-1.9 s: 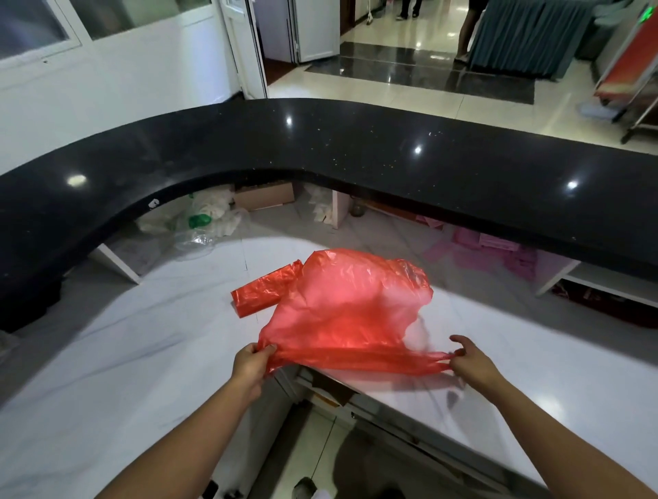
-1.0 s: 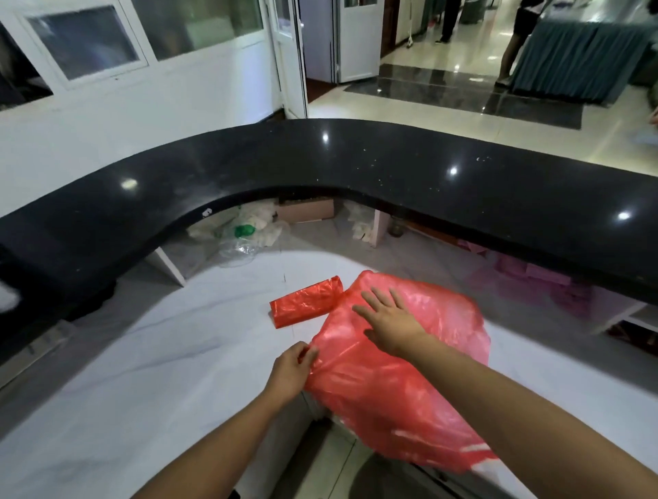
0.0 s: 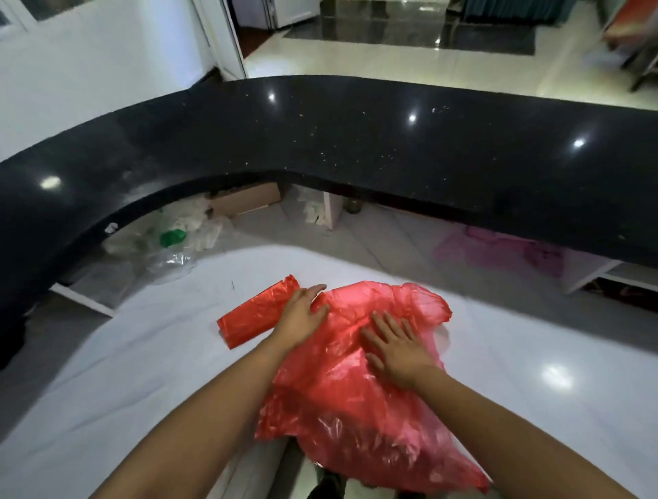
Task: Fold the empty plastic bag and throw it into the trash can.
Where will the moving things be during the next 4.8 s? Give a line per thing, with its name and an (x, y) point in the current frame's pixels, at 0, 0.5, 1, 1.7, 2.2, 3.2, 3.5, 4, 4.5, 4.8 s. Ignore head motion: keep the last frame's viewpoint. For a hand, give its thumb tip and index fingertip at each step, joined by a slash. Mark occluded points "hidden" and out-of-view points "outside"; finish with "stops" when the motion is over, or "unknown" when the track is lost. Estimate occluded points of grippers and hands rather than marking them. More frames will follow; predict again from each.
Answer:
large red plastic bag: (360, 383) (355, 367) (306, 360) (168, 479) (172, 439) (137, 449) (121, 470) (155, 445) (128, 469) (142, 428)
left hand: (325, 309)/(323, 290) (314, 287)/(317, 281) (228, 297)/(231, 292) outside (22, 417)/(30, 416) outside outside outside outside outside
right hand: (368, 350)/(362, 323) (398, 317)/(398, 311) (325, 244)/(328, 243) (230, 310)/(218, 316) (68, 382)/(68, 354) (57, 357)/(71, 368) (97, 349)/(104, 358) (133, 343)/(132, 345) (14, 441)/(13, 442) (40, 382)/(43, 385)

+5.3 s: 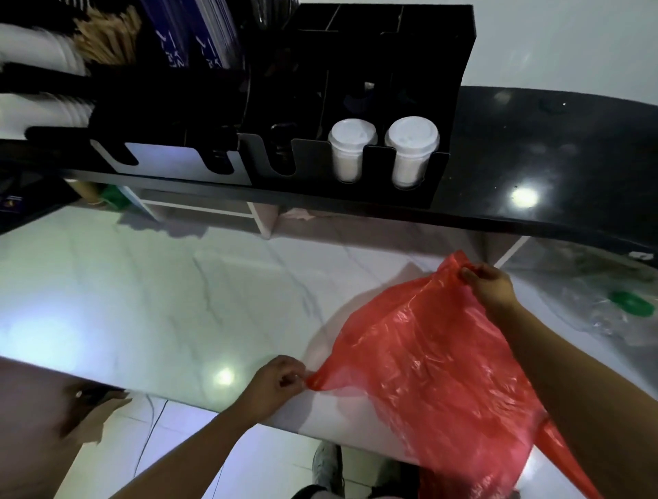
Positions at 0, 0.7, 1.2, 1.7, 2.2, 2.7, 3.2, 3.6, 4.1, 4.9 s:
large red plastic bag: (442, 376) (423, 382) (422, 394) (417, 391) (435, 406) (437, 392) (403, 364) (404, 369) (397, 339) (413, 375)
left hand: (303, 389)/(313, 372) (272, 372)/(278, 367) (405, 351)/(417, 337) (389, 346)/(386, 331) (491, 324)/(492, 313) (498, 306)/(493, 309) (449, 270)/(443, 274) (428, 263)/(424, 270) (417, 319)/(426, 305) (378, 357)/(380, 345)
right hand: (462, 272)/(461, 271) (479, 298)/(474, 303) (453, 308)/(465, 290) (475, 365)/(475, 340) (503, 400)/(521, 397) (516, 472)/(532, 460) (512, 457)/(523, 424) (521, 454)/(509, 444) (436, 338)/(439, 313) (410, 329)/(410, 316)

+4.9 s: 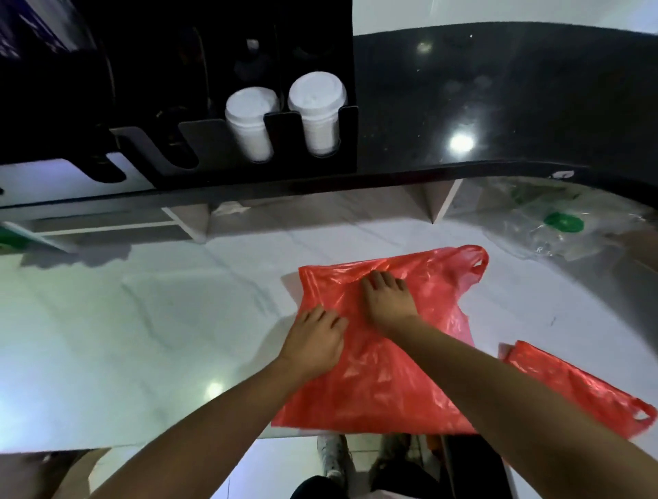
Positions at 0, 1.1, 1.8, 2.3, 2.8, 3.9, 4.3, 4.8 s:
large red plastic bag: (380, 345) (374, 355) (369, 335) (367, 340) (358, 350) (387, 366) (382, 343) (382, 326)
left hand: (341, 337)/(342, 324) (344, 324)/(336, 295) (352, 354)/(348, 324) (330, 387)/(329, 351) (303, 449)/(311, 402) (311, 344)/(328, 358) (320, 366)/(317, 342) (340, 365)/(326, 335)
right hand: (369, 300)/(367, 286) (378, 297)/(378, 274) (383, 353)/(379, 322) (418, 390)/(415, 353) (387, 415)/(381, 375) (354, 370)/(335, 354) (338, 350)/(336, 338) (345, 328)/(342, 293)

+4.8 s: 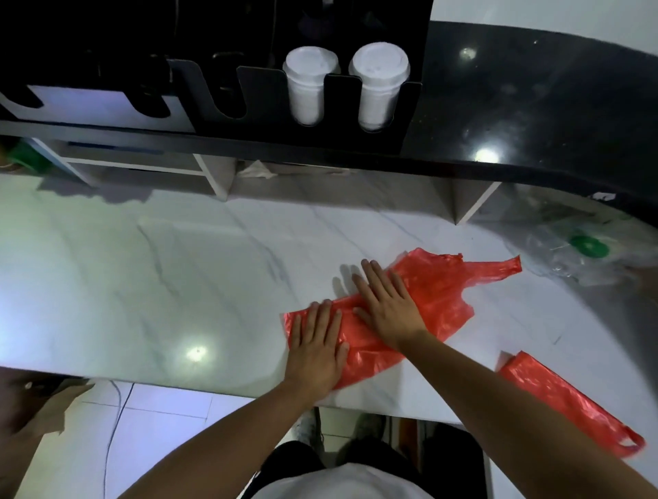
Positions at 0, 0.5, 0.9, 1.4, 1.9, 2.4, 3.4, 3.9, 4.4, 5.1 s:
large red plastic bag: (391, 314) (371, 334) (374, 339) (375, 335) (372, 333) (374, 337) (381, 318) (395, 319) (397, 326) (405, 328)
left hand: (342, 344)/(333, 312) (352, 328)/(361, 302) (365, 332)/(370, 306) (357, 327)/(351, 297) (348, 328)/(344, 298) (328, 323)/(325, 292) (306, 362)/(309, 347) (357, 402)/(366, 366) (338, 407)/(361, 364) (370, 347)/(373, 342)
right hand: (355, 309)/(357, 274) (386, 325)/(385, 300) (447, 339)/(443, 316) (463, 321)/(477, 327) (361, 330)/(368, 304) (428, 325)/(440, 298) (379, 377)/(359, 361) (383, 430)/(379, 383) (413, 396)/(403, 367) (422, 372)/(425, 351)

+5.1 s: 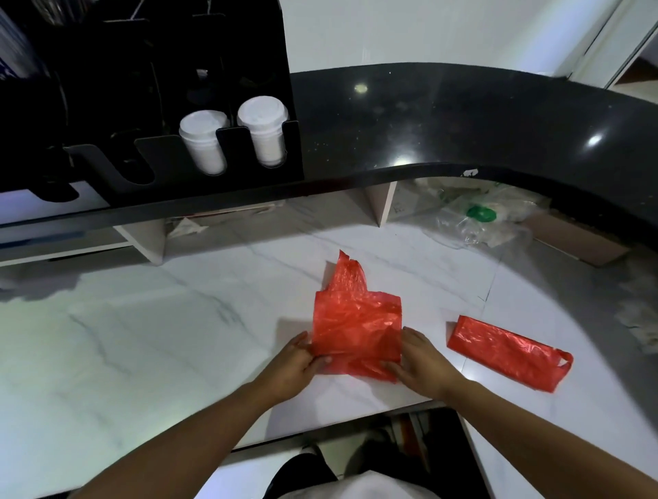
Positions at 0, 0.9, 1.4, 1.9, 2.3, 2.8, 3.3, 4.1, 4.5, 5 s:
large red plastic bag: (356, 327) (356, 317) (357, 326) (359, 323) (360, 330) (358, 329) (358, 327) (352, 328) (353, 345) (377, 348)
left hand: (330, 355)/(333, 351) (357, 348)/(355, 315) (348, 350)/(346, 318) (341, 374)/(343, 346) (329, 352)/(337, 334) (327, 320)/(321, 294) (353, 338)/(355, 311) (343, 332)/(342, 306) (342, 352)/(341, 323) (369, 348)/(353, 303)
right hand: (381, 362)/(379, 342) (371, 335)/(369, 309) (371, 360)/(371, 322) (390, 353)/(384, 340) (390, 355)/(392, 327) (393, 336)/(398, 342) (366, 334)/(367, 310) (365, 335)/(367, 308) (366, 352)/(370, 321) (403, 358)/(400, 354)

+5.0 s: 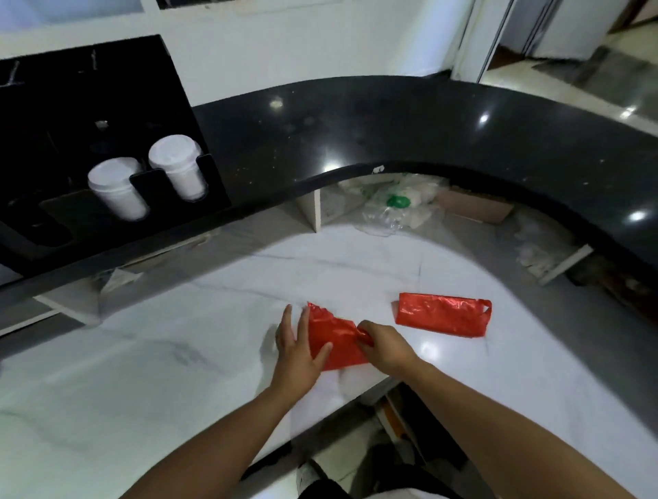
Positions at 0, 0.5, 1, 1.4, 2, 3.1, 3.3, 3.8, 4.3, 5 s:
large red plastic bag: (337, 341) (390, 347) (384, 356) (382, 352) (433, 325) (444, 323) (444, 328) (455, 367) outside outside
narrow folded red plastic bag: (443, 314) (443, 314) (443, 314) (443, 314) (443, 314) (456, 304) (457, 309) (474, 349) outside outside
left hand: (330, 343)/(306, 306) (369, 343)/(356, 317) (375, 391)/(374, 363) (362, 368)/(366, 361) (405, 308)/(405, 306) (432, 314)/(441, 293) (426, 316)/(436, 292) (436, 345)/(442, 341) outside/(482, 495) outside
right hand: (361, 343)/(358, 340) (412, 348)/(412, 337) (385, 343)/(392, 321) (403, 384)/(396, 354) (461, 321)/(462, 323) (457, 317)/(482, 295) (457, 317)/(466, 310) (482, 372)/(482, 362) outside outside

